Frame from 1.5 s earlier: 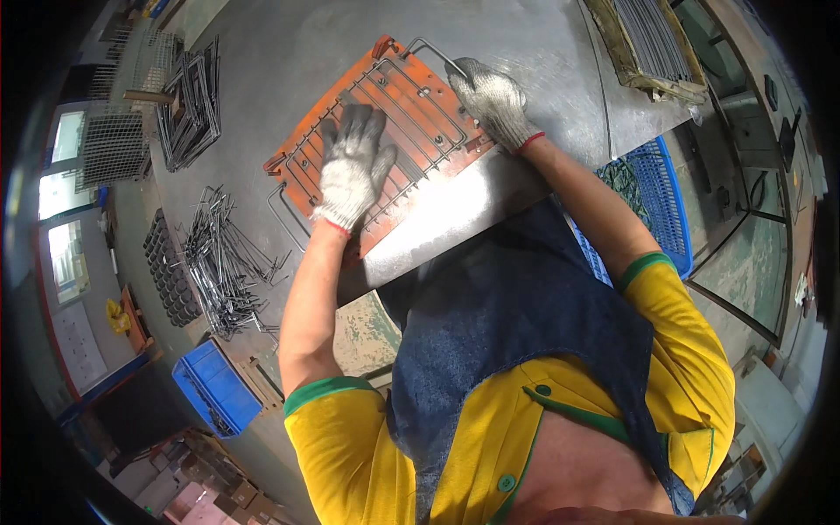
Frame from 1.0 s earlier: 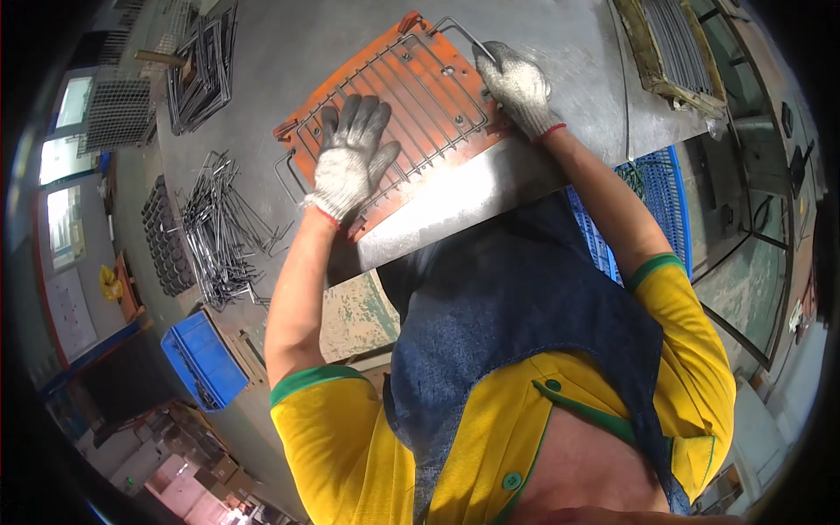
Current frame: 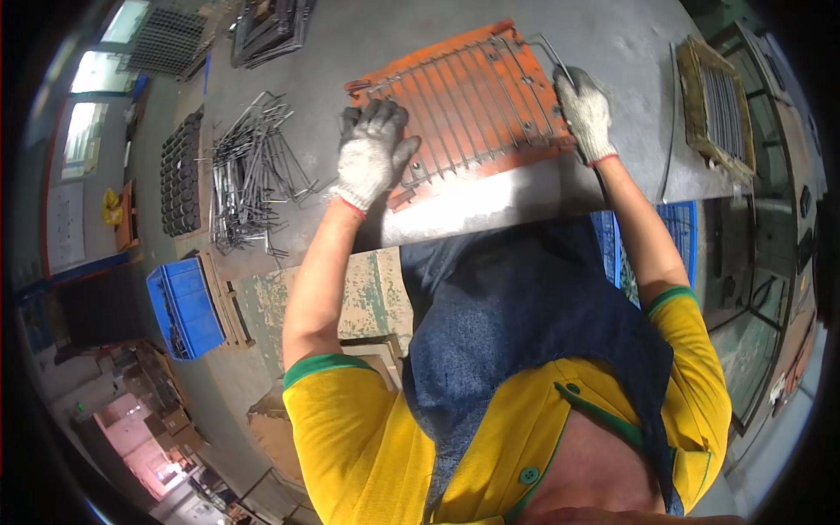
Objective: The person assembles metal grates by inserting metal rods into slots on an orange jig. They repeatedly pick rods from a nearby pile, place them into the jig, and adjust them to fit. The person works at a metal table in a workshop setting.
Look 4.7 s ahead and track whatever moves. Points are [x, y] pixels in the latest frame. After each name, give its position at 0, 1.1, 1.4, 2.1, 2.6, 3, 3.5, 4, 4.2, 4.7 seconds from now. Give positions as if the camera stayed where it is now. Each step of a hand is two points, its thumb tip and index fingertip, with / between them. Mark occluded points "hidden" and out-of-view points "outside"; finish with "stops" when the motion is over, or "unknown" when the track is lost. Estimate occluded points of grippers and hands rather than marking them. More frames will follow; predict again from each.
thin metal rod with bent ends: hidden hidden [257, 174] [512, 88] [516, 90] [518, 89] [526, 88] stops
thin metal rod with bent ends: hidden hidden hidden hidden hidden hidden [265, 163] [339, 140] [387, 156] [383, 146]
left hand: [416, 139]/[405, 117] [288, 158]/[287, 168] [269, 152]/[272, 163] [519, 77]/[515, 89] [527, 95]/[513, 73] [526, 92]/[512, 71] [291, 145]/[279, 157] [341, 121]/[349, 123] [387, 110]/[399, 114] [402, 125]/[392, 126]
right hand: [558, 75]/[558, 75] [563, 81]/[564, 77] [563, 78]/[564, 71] [559, 127]/[550, 131] [543, 148]/[550, 132] [547, 127]/[560, 104] [560, 127]/[562, 105] [485, 161]/[482, 134] [440, 156]/[432, 142] [437, 187]/[420, 169]

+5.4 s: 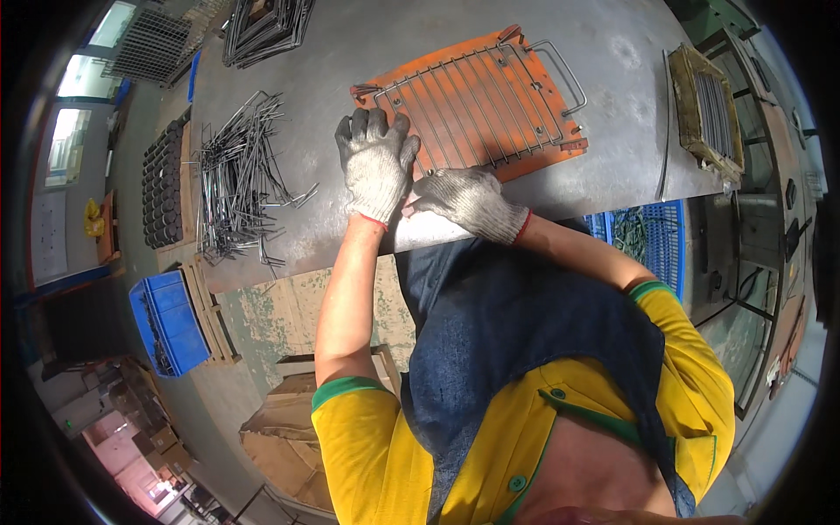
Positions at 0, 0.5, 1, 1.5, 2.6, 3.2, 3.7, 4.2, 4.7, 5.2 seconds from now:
orange jig with wire handles: [470, 113] [470, 113] [462, 121] [479, 118] [509, 89] outside stops
orange jig with metal clamps: hidden hidden hidden hidden outside outside outside outside [468, 89] [444, 99]
thin metal rod with bent ends: [402, 142] [419, 141] [442, 130] [442, 130] hidden hidden hidden hidden hidden hidden
left hand: [413, 142]/[404, 122] [413, 138]/[404, 121] [358, 157]/[349, 165] [379, 113]/[359, 89] [436, 138]/[448, 160] [477, 97]/[464, 78] [403, 53]/[380, 55] [378, 68]/[369, 77] [374, 164]/[342, 148] [360, 153]/[335, 131]
right hand: [419, 216]/[422, 192] [436, 210]/[428, 196] [496, 187]/[483, 163] [471, 198]/[458, 169] [554, 196]/[550, 171] [551, 170]/[545, 153] [550, 166]/[545, 145] [565, 154]/[561, 130] [691, 105]/[692, 109] [705, 119]/[706, 118]

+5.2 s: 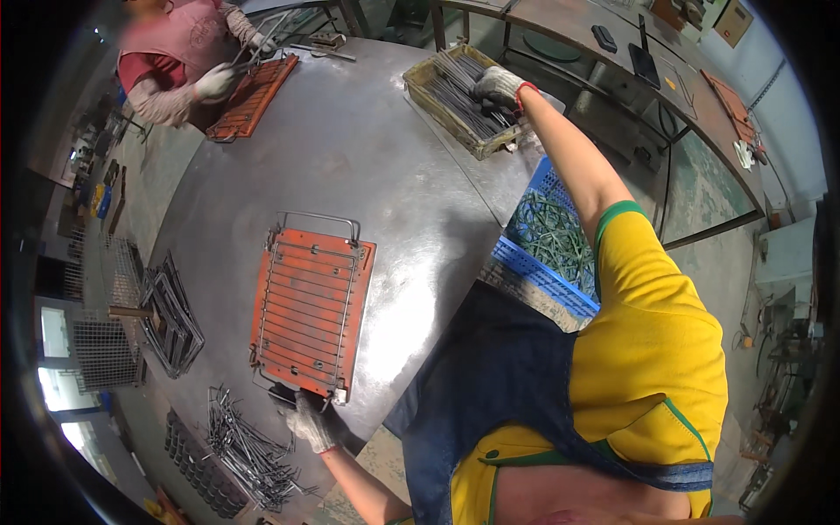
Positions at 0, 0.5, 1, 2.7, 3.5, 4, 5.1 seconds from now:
bundle of straight metal rods: [472, 79] [462, 69] [326, 310] [315, 283] [334, 274] [334, 275] [344, 320]
left hand: [298, 391]/[273, 386] [296, 380]/[275, 382] [333, 333]/[320, 315] [298, 273]/[314, 265] [320, 262]/[304, 251] [328, 259]/[312, 242] [361, 309]/[339, 283]
right hand: [484, 100]/[485, 96] [452, 71]/[450, 81] [363, 336]/[365, 333] [368, 324]/[346, 322] [359, 282]/[346, 274] [336, 222]/[343, 220] [374, 240]/[366, 226]

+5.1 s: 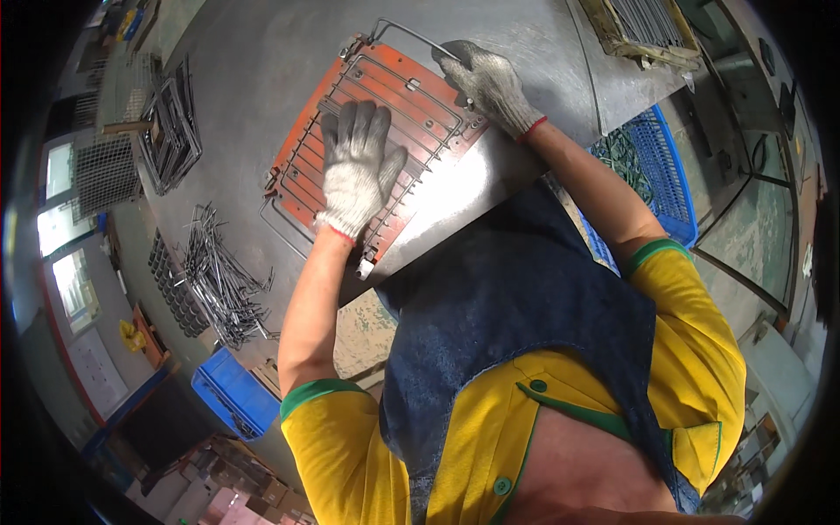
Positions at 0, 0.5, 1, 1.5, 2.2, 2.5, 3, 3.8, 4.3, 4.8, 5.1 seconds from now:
bundle of straight metal rods: [374, 155] [350, 179] [327, 205] [313, 217] [360, 163] stops
single straight metal rod: hidden hidden hidden hidden [296, 136] [349, 86] outside hidden hidden hidden hidden
thin metal rod with bent ends: hidden hidden hidden hidden hidden hidden hidden [173, 237] [380, 123] [405, 102] [407, 105]
left hand: [401, 149]/[385, 110] [388, 169]/[371, 129] [358, 186]/[334, 154] [342, 199]/[320, 178] [294, 132]/[293, 125] [323, 116]/[319, 101] [217, 228]/[208, 229] [191, 241]/[199, 239] [394, 105]/[408, 108] [425, 95]/[392, 77] [428, 102]/[398, 82]
right hand: [444, 75]/[440, 57] [443, 55]/[446, 52] [448, 59]/[443, 52] [449, 55]/[446, 50] [462, 65]/[459, 54] [413, 78]/[390, 58] outside [484, 51]/[469, 30] [446, 150]/[440, 133] [462, 138]/[459, 122] [470, 121]/[472, 81]

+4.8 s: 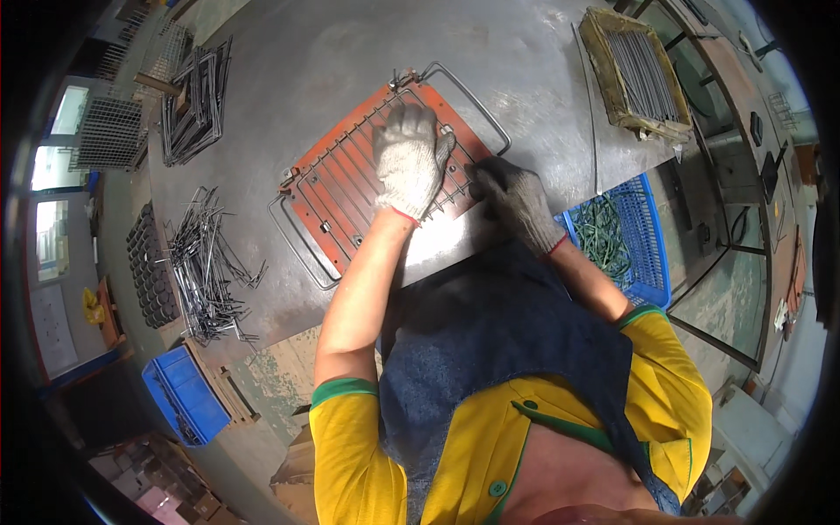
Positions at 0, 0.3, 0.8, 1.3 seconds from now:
left hand: [451, 135]/[425, 112] [451, 142]/[429, 118] [218, 216]/[210, 215] [188, 260]/[188, 257]
right hand: [476, 179]/[474, 165] [483, 166]/[492, 131] [503, 153]/[497, 133] [503, 152]/[497, 132]

